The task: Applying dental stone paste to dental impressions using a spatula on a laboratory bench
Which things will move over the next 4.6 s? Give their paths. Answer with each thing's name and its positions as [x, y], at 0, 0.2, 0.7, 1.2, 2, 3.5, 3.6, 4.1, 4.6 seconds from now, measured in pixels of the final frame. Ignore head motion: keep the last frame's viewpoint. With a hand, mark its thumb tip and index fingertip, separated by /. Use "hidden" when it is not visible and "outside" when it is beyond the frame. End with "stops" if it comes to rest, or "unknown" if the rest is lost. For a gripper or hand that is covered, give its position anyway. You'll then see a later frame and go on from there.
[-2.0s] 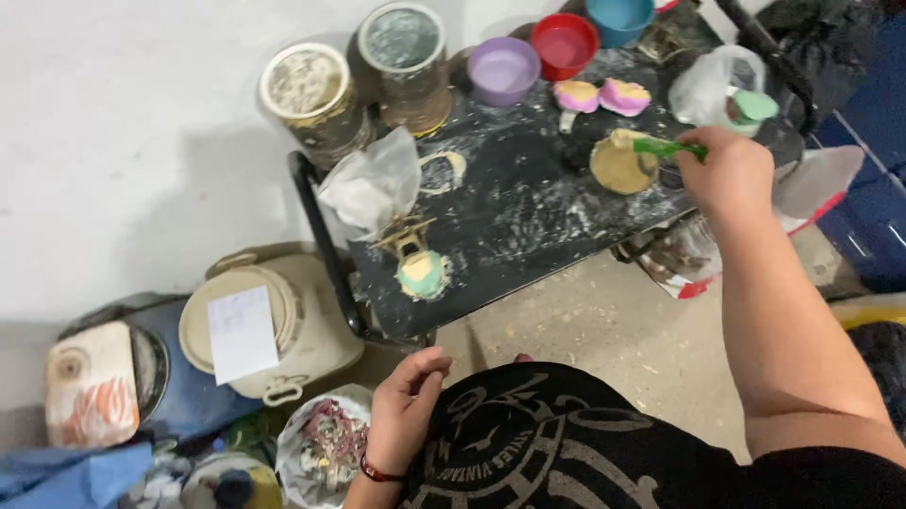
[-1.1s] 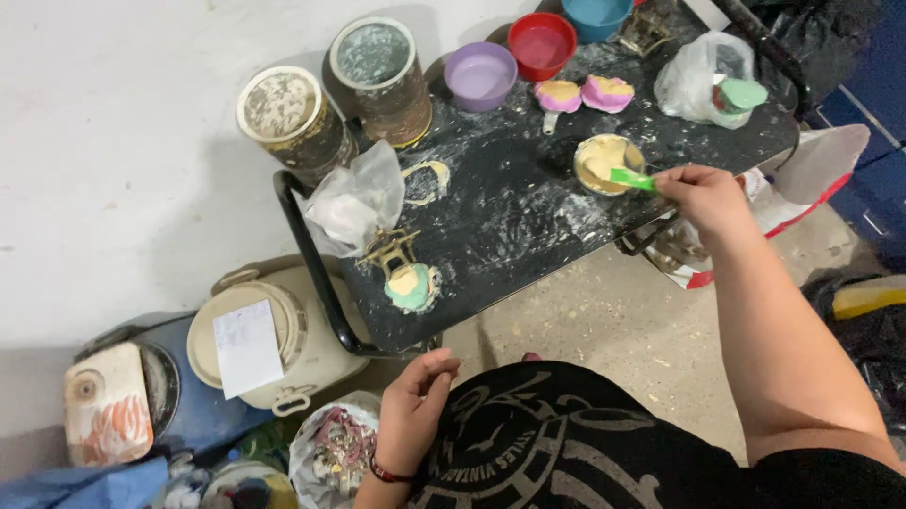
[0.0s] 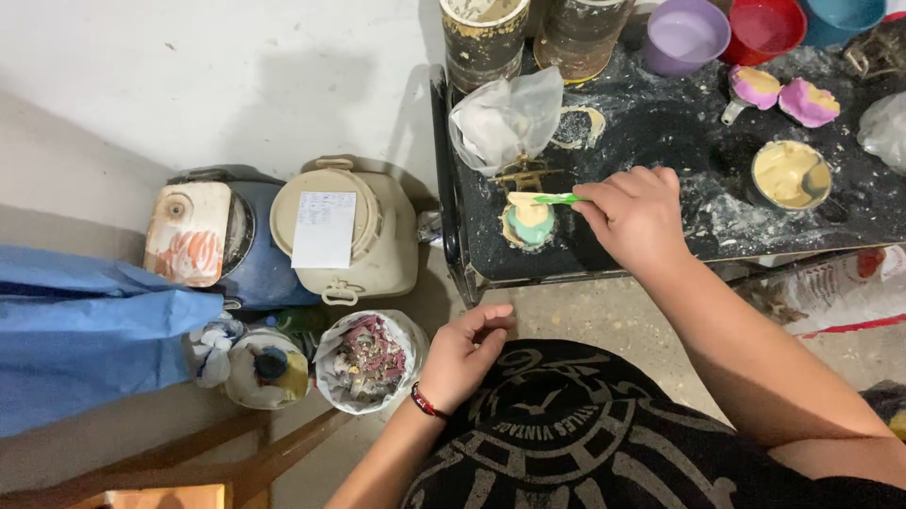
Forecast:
green spatula: [555, 198] [557, 202] [577, 206] [579, 205] [567, 197] [563, 196] [567, 199] [579, 193] [569, 203]
right hand: [580, 199]/[582, 195] [583, 203]/[585, 199] [607, 205]/[607, 204] [616, 205]/[616, 201] [588, 193]/[591, 191] [585, 188]/[593, 188] [590, 192]/[599, 190] [606, 186]/[610, 185] [588, 198]/[591, 195]

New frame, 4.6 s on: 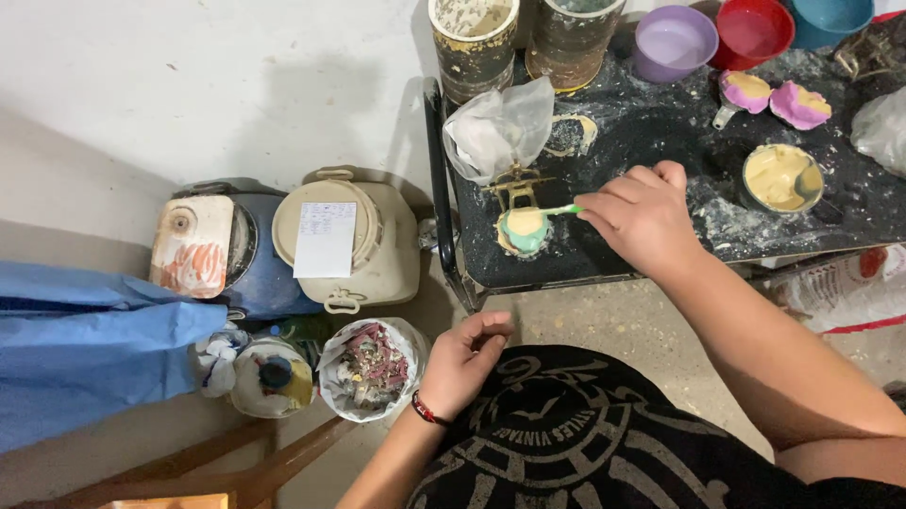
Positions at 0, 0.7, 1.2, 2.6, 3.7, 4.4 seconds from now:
green spatula: [561, 211] [586, 207] [793, 249] [832, 146] [706, 203] [663, 218]
metal mixing cup: [783, 178] [783, 178] [783, 178] [746, 192] [688, 248] [649, 240]
left hand: [500, 338]/[506, 316] [506, 339]/[516, 320] [521, 342]/[536, 326] [676, 181]/[683, 165] [646, 213]/[656, 202] [602, 220]/[608, 200]
right hand: [579, 206]/[582, 203] [606, 207]/[612, 204] [801, 276]/[793, 290] [845, 177]/[832, 175] [738, 182]/[750, 182] [704, 211]/[693, 215]

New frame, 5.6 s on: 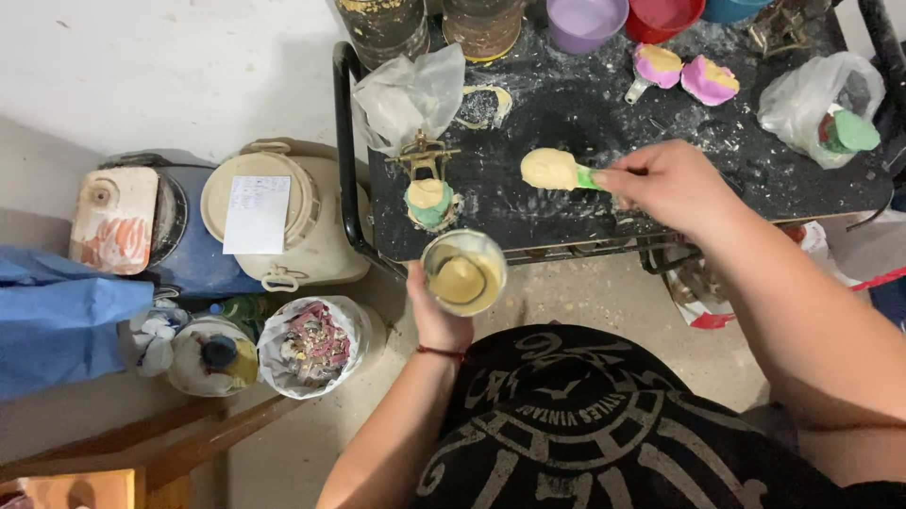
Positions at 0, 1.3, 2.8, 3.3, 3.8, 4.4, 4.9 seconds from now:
green spatula: [580, 177] [556, 199] [552, 220] [562, 187] [570, 187] [580, 186] [520, 250]
metal mixing cup: [463, 273] [461, 288] [483, 224] [473, 270] [471, 273] [465, 270] [482, 234]
left hand: [411, 267]/[445, 247] [402, 282]/[446, 261] [426, 219]/[452, 193] [419, 258]/[447, 240] [415, 262]/[446, 242] [409, 259]/[437, 238] [460, 228]/[453, 199]
right hand: [598, 181]/[606, 191] [576, 206]/[571, 195] [577, 227]/[569, 233] [576, 195]/[575, 182] [581, 194]/[579, 184] [586, 194]/[589, 184] [544, 263]/[540, 249]

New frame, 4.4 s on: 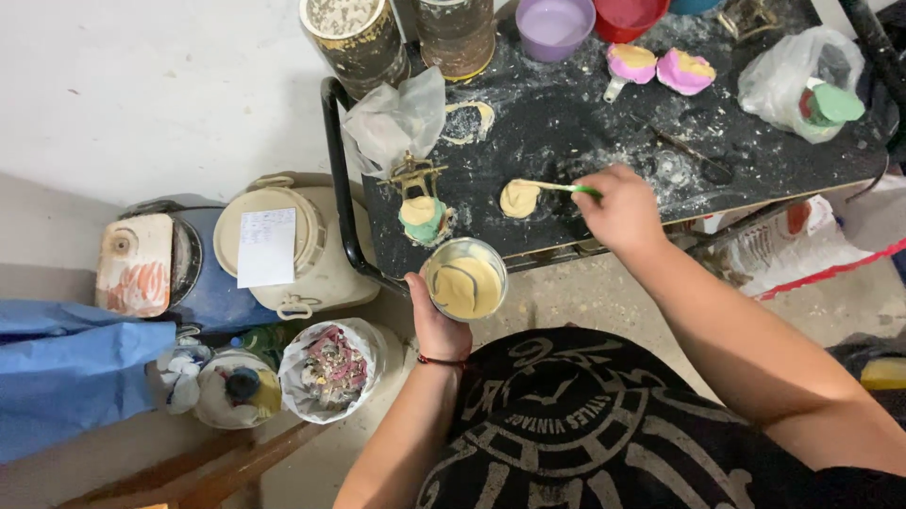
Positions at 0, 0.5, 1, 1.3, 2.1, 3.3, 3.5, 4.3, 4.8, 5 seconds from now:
green spatula: [569, 188] [512, 256] [532, 238] [555, 194] [565, 181] [515, 262] [544, 189] [536, 214] [623, 206] [669, 210]
metal mixing cup: [464, 280] [474, 245] [470, 234] [464, 269] [468, 257] [475, 216] [465, 235] [498, 238] [569, 215] [597, 201]
left hand: [409, 275]/[435, 252] [452, 241]/[444, 213] [419, 230]/[439, 214] [415, 258]/[430, 244] [414, 245]/[435, 229] [443, 216]/[433, 206] [425, 231]/[430, 223] [453, 223]/[470, 215] [540, 190]/[549, 188] [552, 176]/[562, 177]
right hand: [575, 195]/[578, 185] [537, 266]/[532, 253] [555, 248]/[545, 242] [571, 197]/[565, 185] [577, 196]/[578, 178] [543, 270]/[533, 278] [568, 204]/[567, 204] [557, 228]/[548, 206] [642, 217]/[637, 213] [684, 220]/[679, 231]

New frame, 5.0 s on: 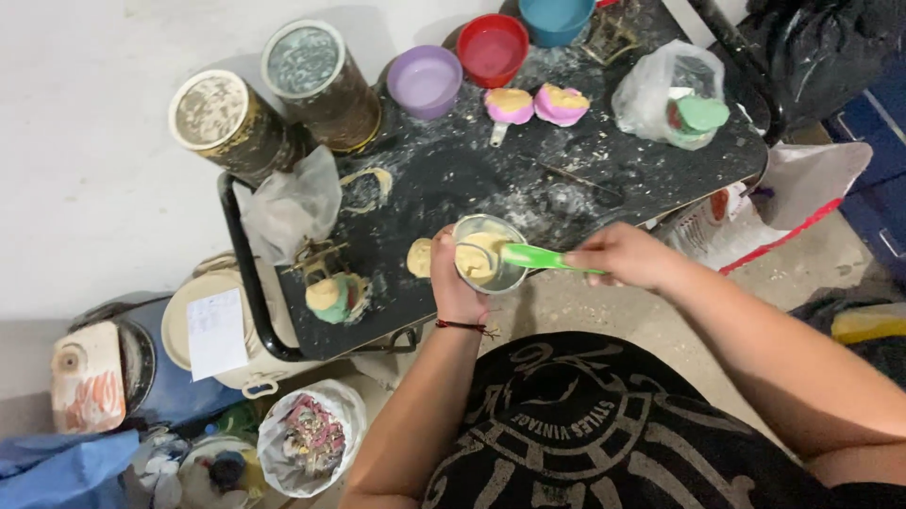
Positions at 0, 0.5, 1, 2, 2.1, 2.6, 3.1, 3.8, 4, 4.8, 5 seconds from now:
green spatula: [545, 259] [650, 161] [607, 132] [577, 167] stops
metal mixing cup: [488, 254] [573, 182] [598, 185] [569, 180] stops
brass dental articulator: [610, 37] [610, 37] [610, 37] [610, 37] [610, 37] [623, 22] [477, 222] [427, 226] stops
left hand: [444, 236]/[456, 232] [534, 184]/[529, 179] [570, 200]/[544, 185] [514, 232]/[515, 229] [508, 234]/[509, 235] [482, 249]/[463, 261] [458, 186]/[466, 171] [405, 202]/[411, 196] [410, 205]/[412, 201] [409, 234]/[415, 209] [410, 237]/[419, 211]
right hand: [571, 258]/[571, 268] [651, 168]/[638, 181] [617, 152]/[615, 143] [642, 31]/[642, 13] [635, 11]/outside outside [473, 189]/[464, 183] [434, 225]/[429, 204] [434, 226]/[429, 204] [440, 231]/[439, 200] [439, 232]/[433, 196]

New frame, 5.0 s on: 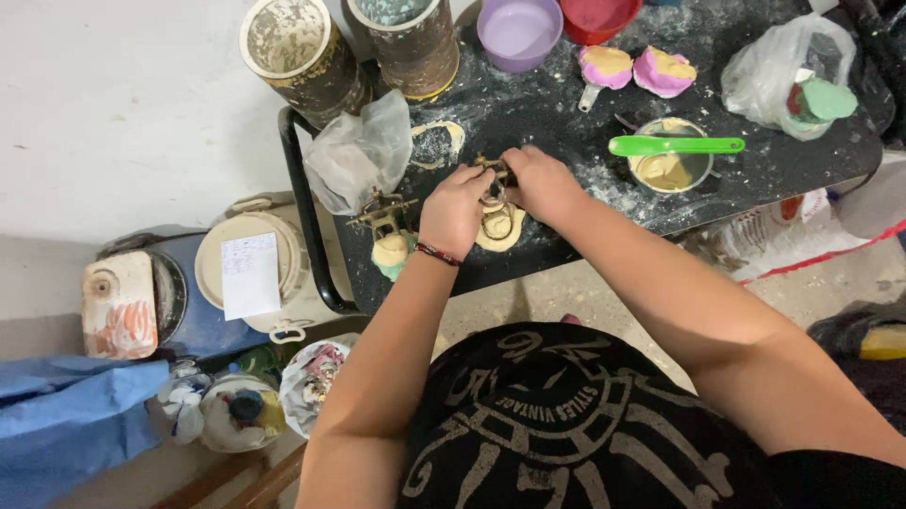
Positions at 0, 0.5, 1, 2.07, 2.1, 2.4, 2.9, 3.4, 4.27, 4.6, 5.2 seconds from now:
green spatula: [677, 146] [663, 144] [670, 147] [653, 175] [625, 198] [535, 207] [534, 208] [548, 239] [490, 256] [509, 247] [547, 241]
left hand: [478, 199]/[492, 173] [489, 220]/[490, 180] [486, 216]/[486, 191] [482, 184]/[486, 174] [483, 184]/[488, 174] [487, 202]/[489, 194] [485, 206]/[490, 196] [488, 212]/[492, 205] [501, 195]/[495, 190] stops
right hand: [506, 198]/[506, 159] [675, 132]/[697, 134] [692, 168]/[702, 183] [674, 189]/[664, 168] [646, 201]/[643, 183] [575, 213]/[563, 208] [558, 213]/[550, 204] [569, 255]/[562, 239] [506, 303]/[491, 272] [526, 299]/[517, 263] [560, 282]/[560, 250]

